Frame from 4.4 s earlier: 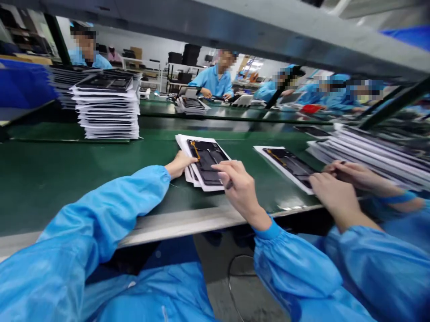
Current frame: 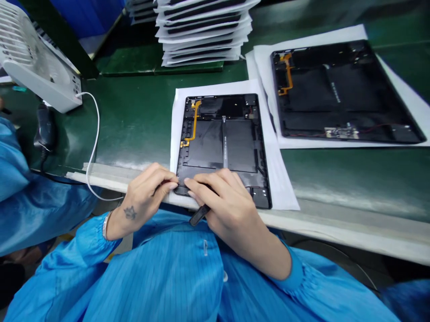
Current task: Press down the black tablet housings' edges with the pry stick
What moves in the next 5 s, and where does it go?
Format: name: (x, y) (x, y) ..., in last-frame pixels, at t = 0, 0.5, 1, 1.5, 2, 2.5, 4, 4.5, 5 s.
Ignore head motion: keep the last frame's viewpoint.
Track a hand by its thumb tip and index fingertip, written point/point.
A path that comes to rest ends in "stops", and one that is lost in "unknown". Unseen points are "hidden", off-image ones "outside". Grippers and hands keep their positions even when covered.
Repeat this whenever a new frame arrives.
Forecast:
black pry stick: (200, 215) (192, 219) (191, 219) (215, 189) hidden hidden (223, 259) (239, 260) (224, 192)
black tablet housing on white sheet: (224, 149) (224, 148) (223, 149) (212, 146) (202, 147) (199, 146) (207, 150) (208, 147) (204, 146)
left hand: (176, 181)/(177, 185) (173, 185)/(177, 185) (161, 193)/(177, 183) (175, 193)/(180, 171) (179, 193)/(185, 167) (179, 192)/(185, 167) (167, 194)/(179, 185) (167, 194)/(182, 186) (179, 194)/(194, 185)
right hand: (198, 189)/(185, 183) (193, 195)/(181, 188) (185, 198)/(179, 187) (207, 188)/(184, 175) (196, 189)/(182, 183) (187, 193)/(186, 191) (191, 223)/(186, 204) (219, 212)/(200, 202) (195, 183)/(186, 188)

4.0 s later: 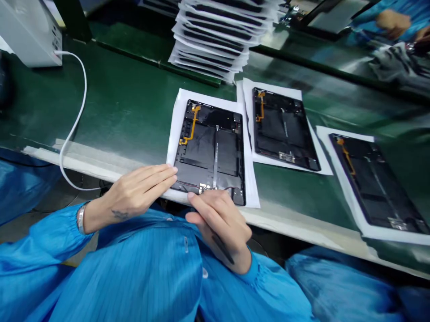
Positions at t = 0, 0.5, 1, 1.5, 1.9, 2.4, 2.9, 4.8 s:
black pry stick: (220, 245) (226, 246) (224, 188) (217, 192) (242, 204) (236, 226) (206, 212) hidden
black tablet housing on white sheet: (212, 150) (209, 147) (206, 145) (206, 147) (208, 147) (207, 149) (213, 149) outside
left hand: (161, 186)/(176, 179) (162, 186)/(178, 181) (174, 188)/(188, 181) (162, 188)/(179, 184) (174, 186)/(186, 181) (183, 189)/(191, 182) (170, 188)/(172, 189) outside
right hand: (190, 215)/(186, 197) (207, 207)/(198, 196) (195, 178)/(187, 182) (190, 183)/(184, 188) (215, 191)/(207, 193) (208, 205)/(198, 200) (211, 195)/(192, 193) (184, 196)/(186, 198)

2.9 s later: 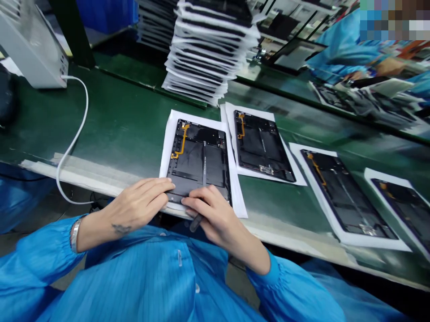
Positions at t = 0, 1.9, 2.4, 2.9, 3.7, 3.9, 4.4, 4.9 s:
black pry stick: (196, 222) hidden hidden (201, 189) (223, 212) (231, 220) (263, 253) (220, 225)
black tablet housing on white sheet: (200, 163) outside (136, 50) (147, 58) (141, 60) stops
black tablet housing on white sheet: (262, 145) (262, 145) (262, 145) (262, 145) (259, 132) (252, 141) (198, 164) (199, 165)
left hand: (162, 199)/(165, 200) outside (134, 42)/(126, 34) (143, 56)/(144, 51) (272, 136)/(256, 151) (265, 144)/(254, 146) (172, 178)/(173, 155) (164, 202)/(159, 204)
right hand: (201, 205)/(184, 204) (176, 207)/(178, 209) (177, 208)/(179, 211) (209, 177)/(205, 179) (288, 166)/(267, 164) (283, 185)/(265, 176) (211, 225)/(208, 218) (196, 209)/(191, 204)

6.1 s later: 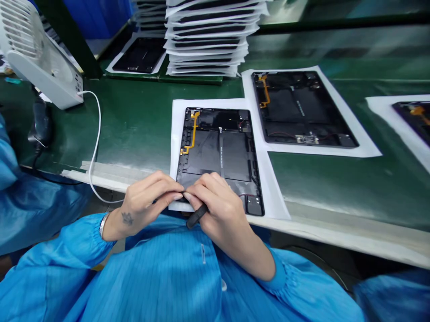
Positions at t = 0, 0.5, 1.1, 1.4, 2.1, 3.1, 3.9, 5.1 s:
black pry stick: (196, 216) (195, 230) (191, 233) (192, 235) hidden hidden hidden (229, 266)
black tablet housing on white sheet: (220, 159) (221, 158) (222, 158) (222, 159) (210, 155) (208, 155) (207, 156) (208, 159)
left hand: (178, 192)/(183, 190) (176, 188)/(176, 191) (167, 192)/(174, 187) (164, 203)/(182, 192) (173, 195)/(186, 174) (175, 198)/(185, 175) (176, 198)/(185, 174) (164, 198)/(180, 191)
right hand: (190, 192)/(186, 200) (192, 201)/(183, 190) (191, 204)/(181, 193) (185, 207)/(179, 196) (204, 197)/(178, 187) (184, 202)/(189, 204) (197, 197)/(180, 190) (196, 226)/(188, 211)

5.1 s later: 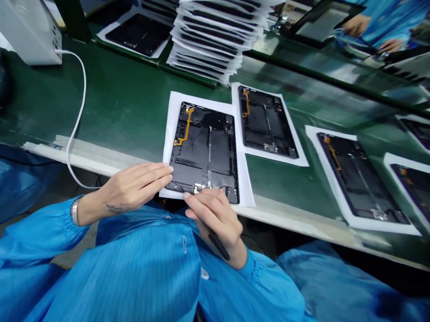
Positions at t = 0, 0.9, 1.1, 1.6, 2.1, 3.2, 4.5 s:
black pry stick: (216, 242) (218, 188) (216, 189) (216, 195) (241, 212) (203, 215) (213, 192)
black tablet housing on white sheet: (204, 150) (204, 146) (203, 145) (204, 146) (205, 147) (206, 151) outside
left hand: (156, 184)/(173, 179) (170, 190)/(185, 180) (170, 190)/(181, 182) (157, 185)/(172, 181) (173, 184)/(182, 183) (160, 194)/(163, 195) outside
right hand: (186, 210)/(182, 197) (189, 177)/(182, 183) (187, 181)/(180, 185) (187, 185)/(182, 189) (209, 195)/(203, 195) (193, 200)/(188, 194) (219, 172)/(204, 179)

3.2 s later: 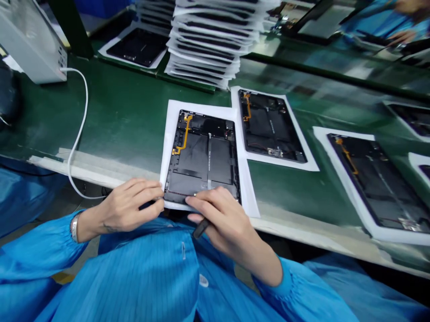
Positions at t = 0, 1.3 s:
black pry stick: (202, 227) (212, 202)
black tablet housing on white sheet: (204, 159) outside
left hand: (158, 203)/(162, 205) outside
right hand: (192, 211)/(186, 204) (218, 181)/(202, 188)

